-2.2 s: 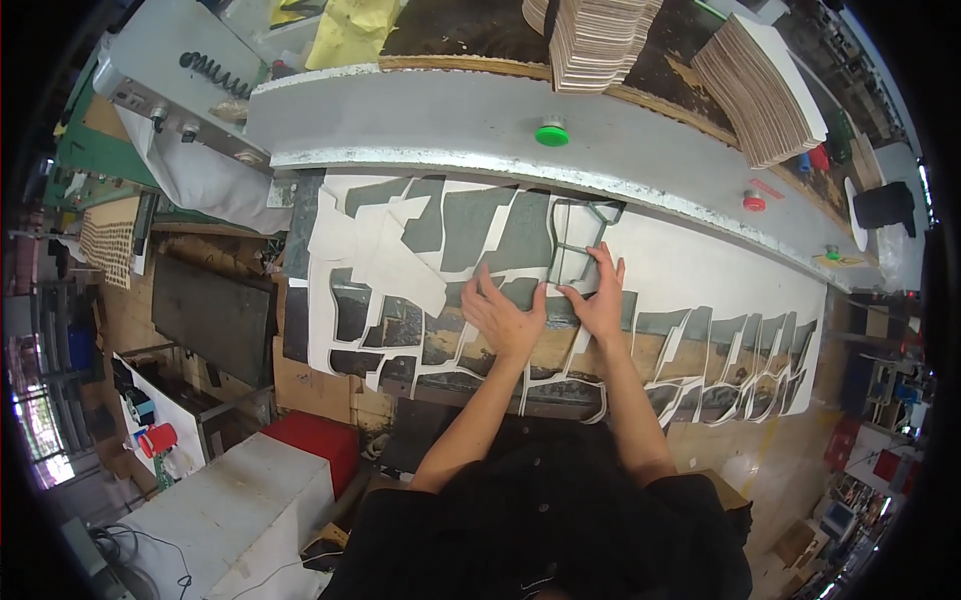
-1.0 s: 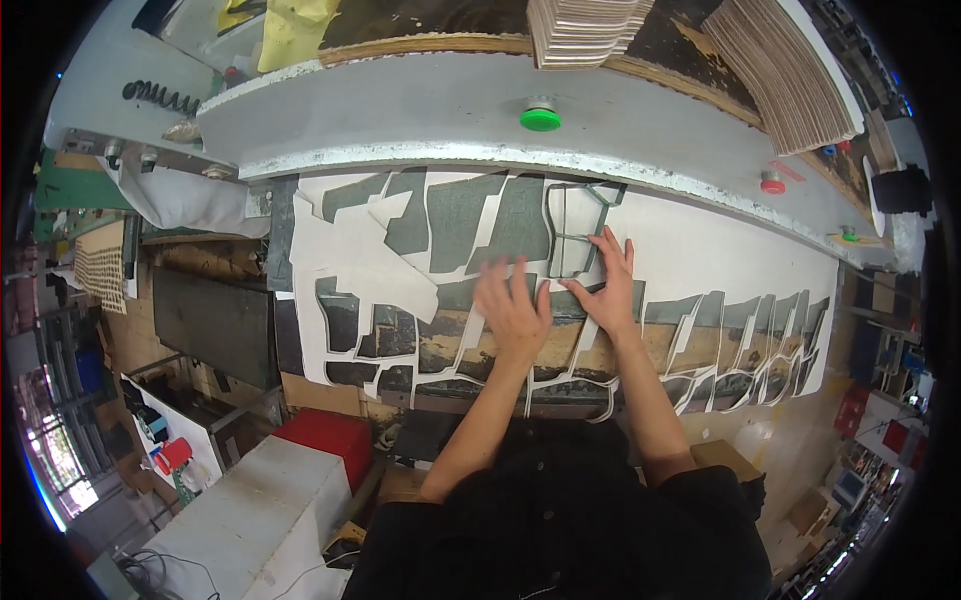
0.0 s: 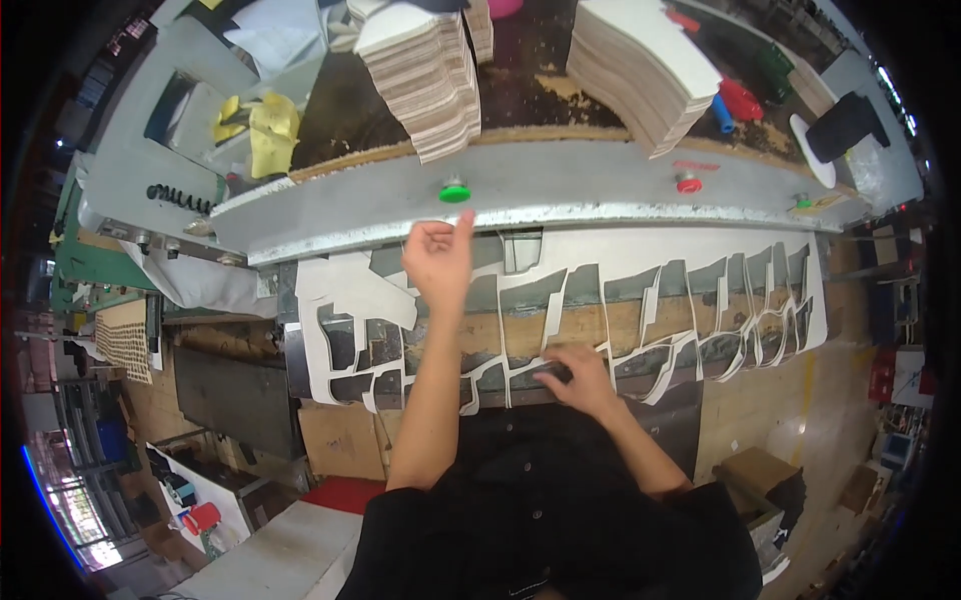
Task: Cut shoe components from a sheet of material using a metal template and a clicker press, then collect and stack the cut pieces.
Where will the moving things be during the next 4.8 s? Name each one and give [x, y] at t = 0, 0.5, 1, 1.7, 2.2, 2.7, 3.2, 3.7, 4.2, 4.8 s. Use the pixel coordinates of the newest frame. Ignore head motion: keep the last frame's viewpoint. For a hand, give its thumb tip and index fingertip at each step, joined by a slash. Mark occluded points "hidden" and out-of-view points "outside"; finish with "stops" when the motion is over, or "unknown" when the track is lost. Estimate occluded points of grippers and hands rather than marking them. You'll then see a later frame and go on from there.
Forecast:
green metal cutting die: [521, 249] hidden hidden [531, 271] [552, 380] [592, 290] [583, 287] [582, 283] [581, 274] [581, 275]
sliding press table: [533, 330] [534, 300] [530, 291] [581, 373] stops
white cut shoe piece: hidden hidden hidden hidden [548, 395] [377, 415] [410, 372] stops
left hand: [463, 215]/[451, 227] [490, 376]/[477, 350] [495, 366]/[485, 344] [535, 359]/[503, 313] [542, 368]/[550, 339] [472, 321]/[445, 294] [557, 319]/[545, 294] [547, 325]/[540, 312] [555, 352]/[542, 326] [547, 347]/[537, 324]
right hand: [538, 378]/[546, 351] [549, 383]/[554, 355] [549, 363]/[556, 339] [500, 309]/[527, 268] [524, 401]/[527, 359] [606, 310]/[593, 298] [591, 312]/[603, 305] [596, 307]/[612, 295] stops

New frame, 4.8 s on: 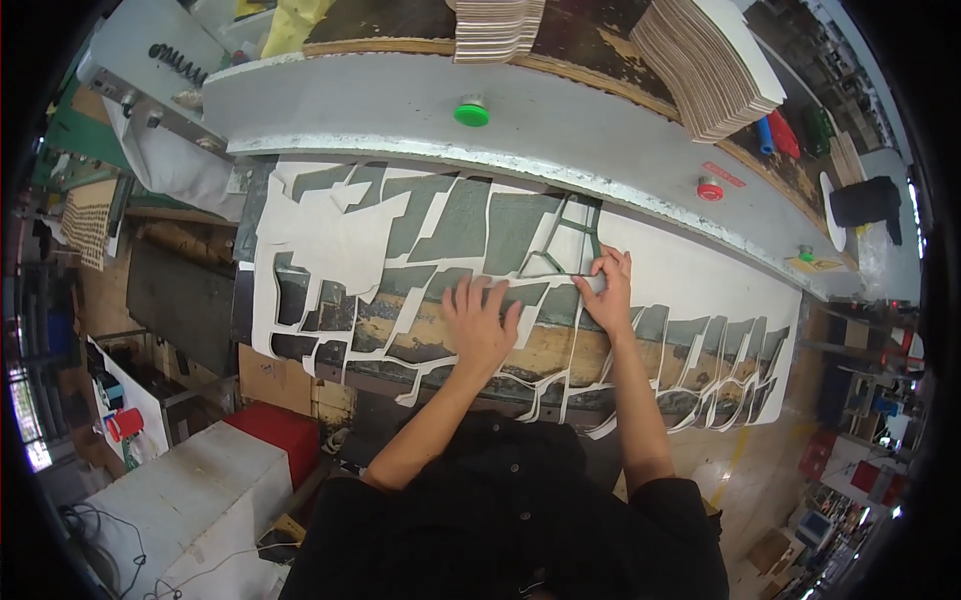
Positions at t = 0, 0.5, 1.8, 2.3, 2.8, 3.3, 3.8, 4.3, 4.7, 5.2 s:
green metal cutting die: [566, 240] [565, 242] hidden hidden [576, 200] [568, 191] [619, 264] [608, 274] [599, 283] [662, 265]
sliding press table: [538, 345] [538, 345] [557, 274] [520, 275] [548, 306] [564, 313] stops
white cut shoe piece: hidden hidden hidden hidden hidden hidden [588, 238] [593, 264] [584, 264] [553, 197]
left hand: [513, 303]/[508, 275] [518, 282]/[519, 264] [515, 360]/[514, 336] [511, 358]/[507, 339] [539, 301]/[520, 262] [534, 288]/[506, 233] [590, 301]/[573, 245] [564, 262]/[563, 257] [553, 267]/[560, 257] [538, 231]/[542, 232]
right hand: [576, 277]/[595, 271] [575, 280]/[594, 274] outside/[816, 596] unknown

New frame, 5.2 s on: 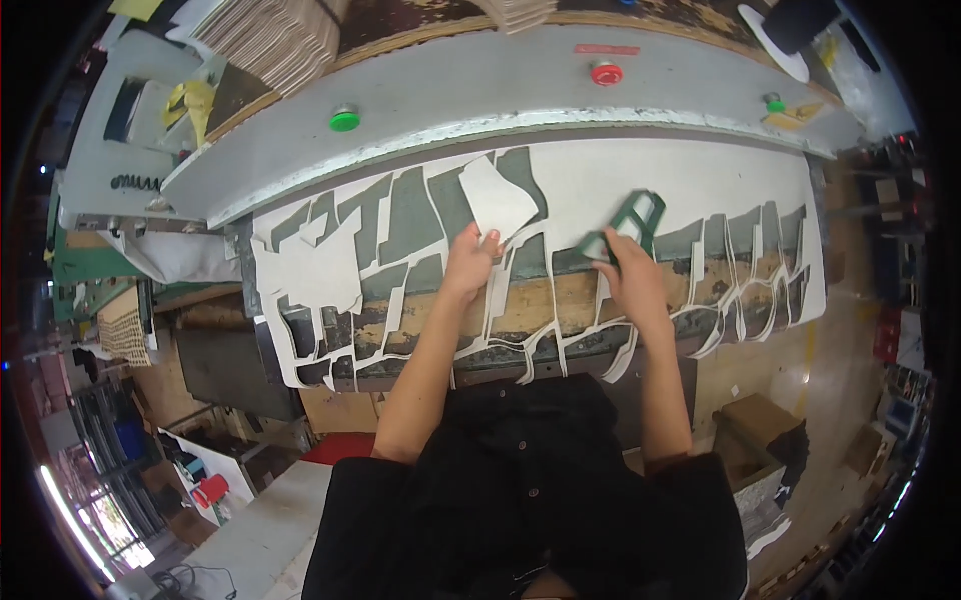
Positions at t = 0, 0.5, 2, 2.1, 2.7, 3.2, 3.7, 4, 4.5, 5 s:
green metal cutting die: [626, 228] [618, 221] [623, 270] [614, 275] [561, 286] [606, 326] [588, 195] [583, 187] [573, 189] [576, 191]
white cut shoe piece: [497, 198] [489, 200] [585, 257] [572, 264] [533, 259] [355, 283] [338, 275] stops
left hand: [498, 231]/[503, 229] [498, 222]/[504, 220] [487, 270]/[490, 253] [512, 270]/[515, 251] [516, 286]/[513, 268] [326, 236]/[318, 232] [472, 259]/[464, 239] [569, 271]/[546, 213] [569, 271]/[549, 218] [516, 240]/[511, 221]
right hand: [602, 265]/[606, 231] [510, 239]/[515, 228] [597, 273]/[602, 253] [595, 283]/[600, 260] [539, 309]/[531, 281] [638, 294]/[615, 275] [593, 224]/[610, 195] [577, 239]/[587, 223] [572, 242]/[586, 229] [579, 262]/[594, 224]

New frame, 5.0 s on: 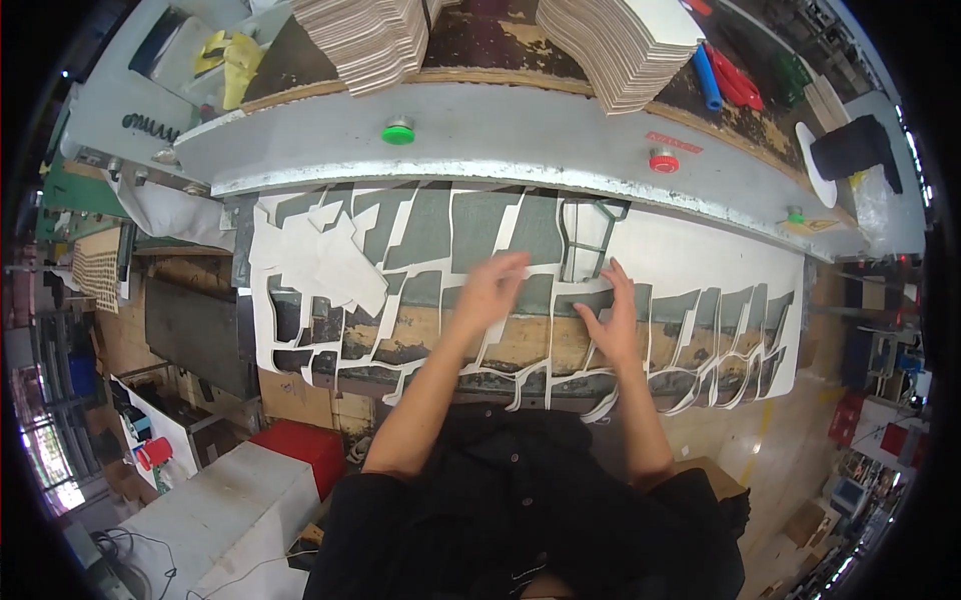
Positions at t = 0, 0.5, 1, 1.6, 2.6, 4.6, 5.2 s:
green metal cutting die: [589, 235] [589, 235] [589, 235] [589, 235] [521, 368] [609, 244] [622, 241]
sliding press table: [533, 337] [546, 325] [525, 320] [466, 315] [536, 337] stops
white cut shoe piece: hidden hidden hidden hidden [516, 322] [360, 266] [360, 266]
left hand: [525, 274]/[523, 254] [423, 223]/[407, 239] [491, 390]/[480, 369] [506, 360]/[482, 358] [506, 356]/[506, 333] unknown
right hand: [579, 306]/[601, 273] [553, 389]/[564, 374] [548, 399]/[562, 374] [590, 318]/[601, 309] [513, 406]/[515, 356] [620, 273]/[631, 268] [628, 277]/[639, 274]

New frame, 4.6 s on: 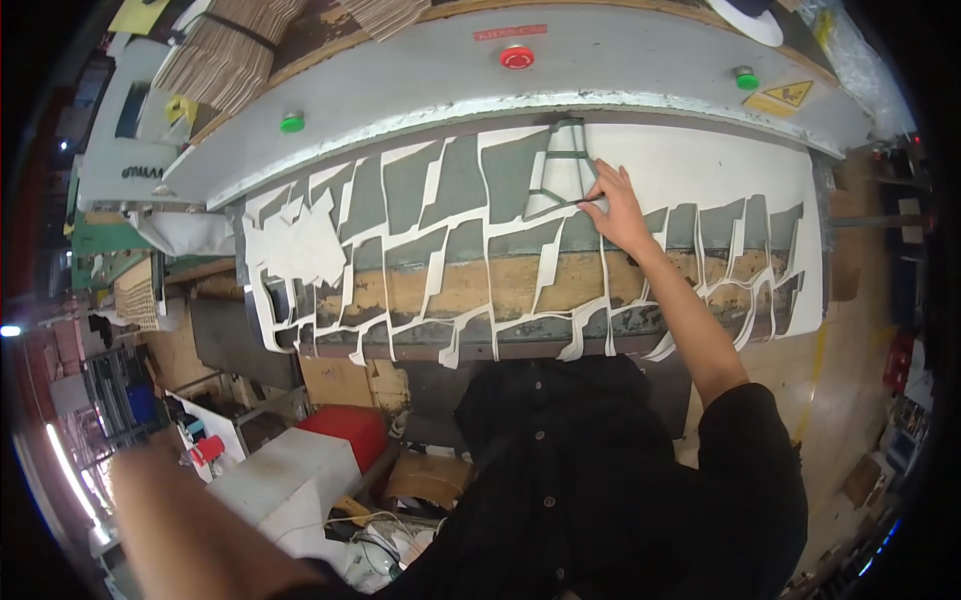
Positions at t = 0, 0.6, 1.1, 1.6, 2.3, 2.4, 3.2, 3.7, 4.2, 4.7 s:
sliding press table: [510, 280] [510, 280] [510, 280] [510, 280] [510, 280] [510, 280] [510, 280] [510, 280] [530, 228] [543, 206]
right hand: [584, 203]/[594, 196] [592, 206]/[604, 200] [593, 210]/[606, 204] [596, 209]/[608, 203] [601, 209]/[611, 203] [601, 207]/[611, 200] [599, 208]/[608, 199] [599, 211]/[610, 176] [749, 159]/[757, 189] [590, 344]/[607, 312]

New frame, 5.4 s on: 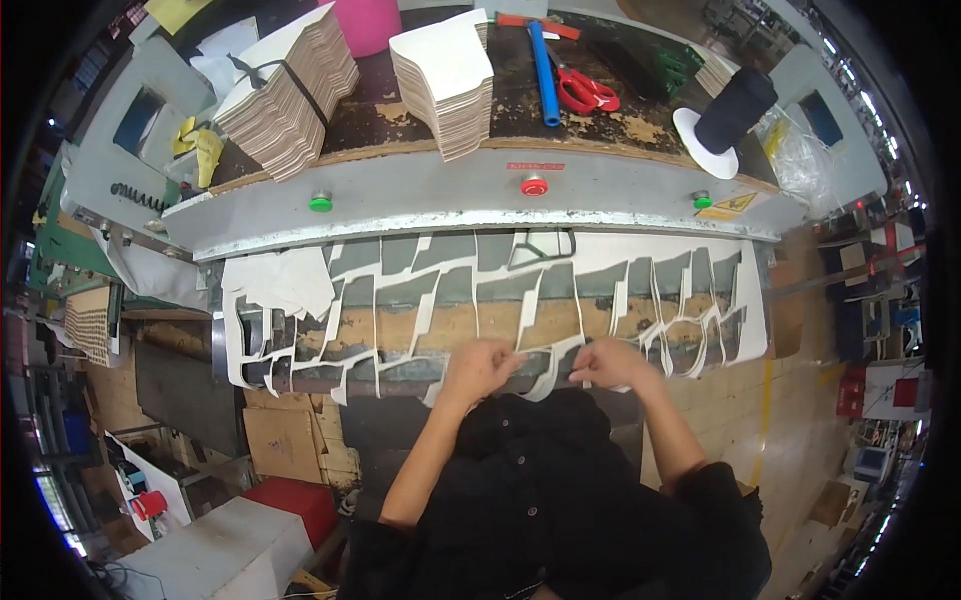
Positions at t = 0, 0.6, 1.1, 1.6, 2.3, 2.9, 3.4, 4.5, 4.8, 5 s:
green metal cutting die: [542, 247] [615, 305] [596, 352] [586, 273] [583, 258] [581, 244] hidden [592, 233] [597, 245] [626, 282]
sliding press table: [495, 322] [491, 379] [491, 379] [491, 379] [491, 379] [504, 329] [499, 282] [453, 344] stops
white cut shoe piece: hidden [574, 302] [488, 353] [426, 272] stops
left hand: [520, 363]/[508, 350] [519, 347]/[500, 317] [460, 321]/[459, 329] [546, 326]/[532, 297] [585, 326]/[565, 284] [548, 326]/[539, 309] [536, 333]/[526, 326] [589, 301]/[571, 255] [590, 310]/[565, 265] [609, 283]/[595, 253]
right hand: [572, 379]/[581, 371] [621, 291]/[605, 279] [622, 329]/[598, 324] [592, 323]/[596, 278] unknown

